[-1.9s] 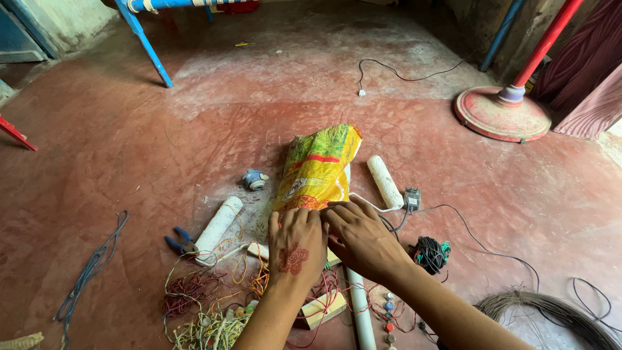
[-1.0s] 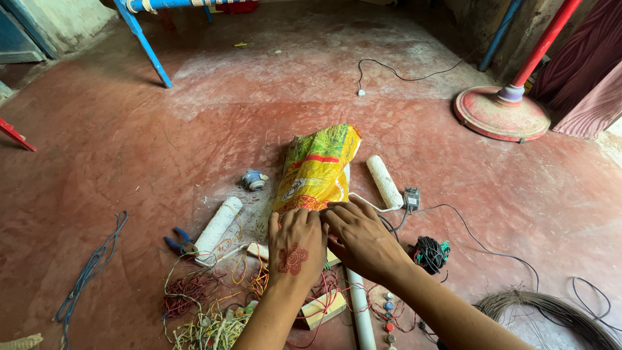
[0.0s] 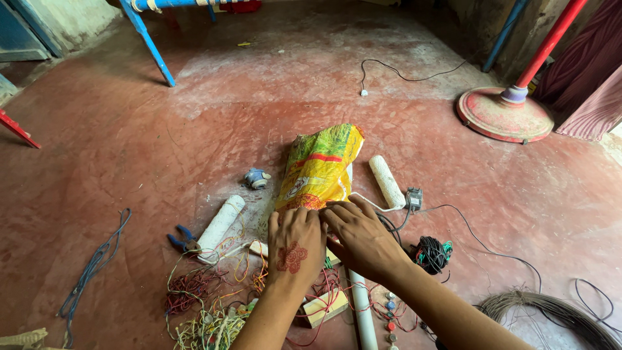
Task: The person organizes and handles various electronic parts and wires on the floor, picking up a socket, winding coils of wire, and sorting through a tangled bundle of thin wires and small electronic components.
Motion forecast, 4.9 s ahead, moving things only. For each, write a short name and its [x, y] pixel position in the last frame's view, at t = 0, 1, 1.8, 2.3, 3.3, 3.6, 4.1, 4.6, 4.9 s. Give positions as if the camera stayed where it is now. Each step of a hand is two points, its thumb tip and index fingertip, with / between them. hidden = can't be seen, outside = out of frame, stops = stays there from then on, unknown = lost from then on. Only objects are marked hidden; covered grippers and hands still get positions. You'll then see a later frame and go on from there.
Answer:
beige socket box with red wire: [326, 307] [326, 307] [326, 307] [331, 304] [347, 187] [348, 187] [322, 190] [313, 281] [324, 281]
tangle of pale yellow wires: [213, 329] [239, 327] [271, 324] [270, 326] [263, 343] stops
left hand: [323, 223]/[313, 219] [223, 326]/[200, 321] [257, 296]/[244, 293] [338, 315]/[323, 302] [233, 229]/[236, 233] [214, 268]/[181, 268] [308, 219]/[331, 231] [293, 273]/[300, 268] [267, 259]/[258, 259]
right hand: [326, 239]/[322, 215] [312, 247]/[309, 219] [324, 263]/[320, 248] [332, 265]/[327, 249] [333, 200]/[335, 196] [339, 203]/[354, 183] [340, 190]/[331, 191] [325, 254]/[307, 254] [330, 290]/[319, 263]

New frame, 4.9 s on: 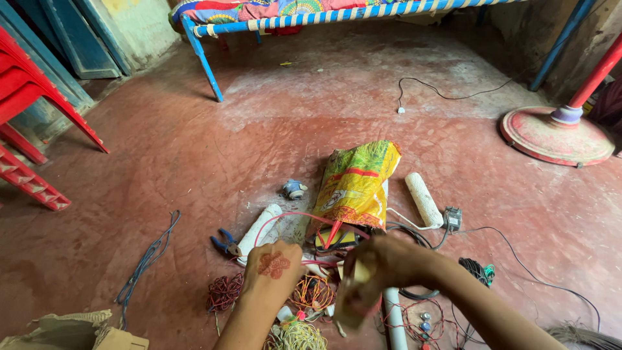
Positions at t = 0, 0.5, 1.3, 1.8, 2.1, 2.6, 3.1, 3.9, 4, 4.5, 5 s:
beige socket box with red wire: [355, 292] [377, 198] [366, 240] [365, 207] [351, 221] [131, 296] outside [209, 349] [216, 342] [201, 349] [201, 349]
black bulb holder with red-yellow wire: [313, 293] [313, 293] [313, 293] [313, 293] [313, 293] [313, 293] [313, 293] [313, 293] [313, 293] [313, 293] [316, 271]
torn cardboard box: [73, 333] [73, 333] [73, 333] [73, 333] [73, 333] [73, 333] [73, 333] outside outside [156, 341] [168, 335]
left hand: [298, 267]/[289, 267] [349, 231]/[341, 230] [338, 229]/[345, 232] [362, 209]/[347, 218] [359, 214]/[361, 208] [148, 280]/[157, 272] outside [205, 344]/[201, 336] [209, 346]/[193, 332] [173, 305]/[161, 303] [316, 289]/[304, 274]
right hand: [360, 304]/[349, 276] [381, 199]/[390, 188] [356, 239]/[361, 230] [393, 193]/[372, 212] [382, 208]/[354, 224] [259, 278]/[248, 299] [204, 328]/[219, 324] [213, 331]/[225, 319] [214, 330]/[225, 320] [284, 326]/[293, 316] [328, 297]/[335, 282]

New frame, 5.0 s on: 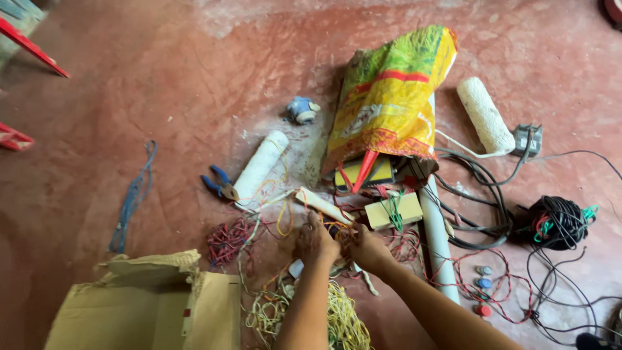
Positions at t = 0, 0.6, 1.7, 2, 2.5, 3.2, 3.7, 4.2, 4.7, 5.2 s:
black bulb holder with red-yellow wire: [335, 231] [390, 164] [380, 117] [430, 129] [415, 177] [431, 113] [415, 141] [433, 178] [432, 182] [454, 232]
left hand: [334, 236]/[319, 219] [393, 165]/[377, 137] [411, 154]/[344, 112] [417, 145]/[416, 155] [400, 120]/[408, 166] [431, 164]/[418, 185] [454, 169]/[461, 201] [432, 184]/[401, 215] [419, 188]/[403, 215] [419, 172]/[390, 191]
right hand: [349, 242]/[357, 224] [397, 138]/[389, 163] [485, 197]/[407, 153] [451, 156]/[441, 103] [416, 199]/[388, 163] [468, 90]/[442, 100] [442, 140]/[428, 121] [439, 183]/[432, 176] [457, 183]/[449, 172] [483, 244]/[450, 219]

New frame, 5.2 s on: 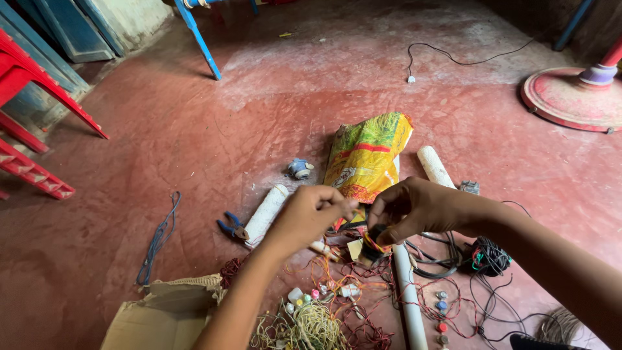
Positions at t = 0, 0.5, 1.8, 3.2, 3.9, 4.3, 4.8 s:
black bulb holder with red-yellow wire: [375, 243] [371, 163] [386, 213] [375, 201] [365, 161] [372, 228] [382, 249]
left hand: [358, 211]/[345, 223] [385, 196]/[404, 214] [385, 228]/[383, 235] [367, 219]/[356, 225] [393, 217]/[384, 234] [355, 217]/[347, 222] [359, 241]/[363, 243]
right hand: [385, 246]/[373, 236] [401, 159]/[388, 163] [394, 202]/[379, 201] [383, 204]/[384, 191] [383, 162]/[381, 152] [387, 226]/[378, 218] [396, 246]/[376, 235]

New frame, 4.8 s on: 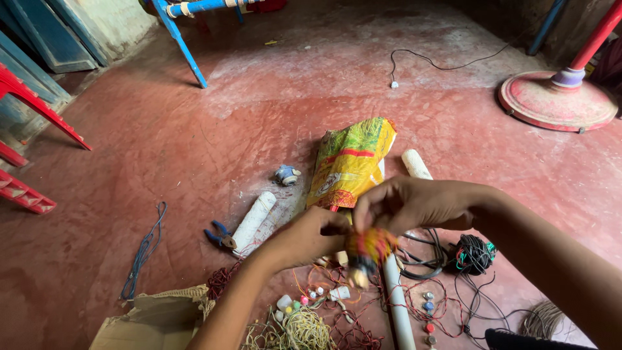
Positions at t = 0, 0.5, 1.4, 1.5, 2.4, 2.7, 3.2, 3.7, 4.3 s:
black bulb holder with red-yellow wire: [367, 251] [358, 173] [358, 188] [362, 239] [342, 199] [345, 194] [341, 191] [359, 161] [323, 266]
left hand: [346, 244]/[350, 245] [363, 209]/[367, 237] [372, 219]/[363, 241] [355, 237]/[349, 243] [334, 192]/[340, 181] [332, 187]/[347, 177] [330, 189]/[339, 172] [345, 214]/[337, 203] [308, 227]/[302, 223]
right hand: [381, 248]/[362, 237] [377, 168]/[359, 162] [372, 178]/[354, 176] [377, 234]/[356, 226] [362, 189]/[350, 189] [358, 185]/[345, 182] [354, 188]/[344, 182] [372, 153]/[364, 156] [344, 275]/[312, 235]

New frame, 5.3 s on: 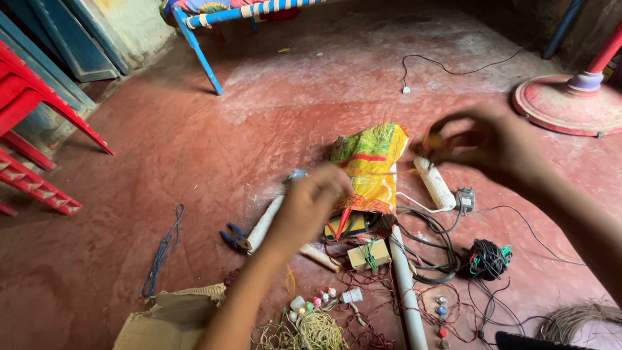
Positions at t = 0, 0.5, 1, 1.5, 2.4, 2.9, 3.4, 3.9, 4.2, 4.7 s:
black bulb holder with red-yellow wire: [431, 147] [387, 158] [383, 170] [373, 227] [227, 261] outside hidden hidden hidden hidden
dark red wire bundle: [232, 278] [232, 278] [232, 278] [232, 278] [232, 278] [232, 278] [232, 278] [232, 278] [207, 249] [249, 251]
left hand: [343, 184]/[349, 192] [391, 221]/[382, 219] [348, 191]/[358, 190] [357, 196]/[350, 195] [228, 253]/[237, 255] outside outside [247, 255]/[246, 245] [263, 265]/[259, 254] [297, 234]/[291, 237]
right hand: [434, 153]/[428, 129] [401, 161]/[403, 137] [398, 174]/[369, 144] [388, 226]/[359, 197] [363, 268]/[331, 252] [370, 306]/[341, 296] outside [250, 268]/[249, 250] [290, 284]/[284, 272] [297, 273]/[299, 237]

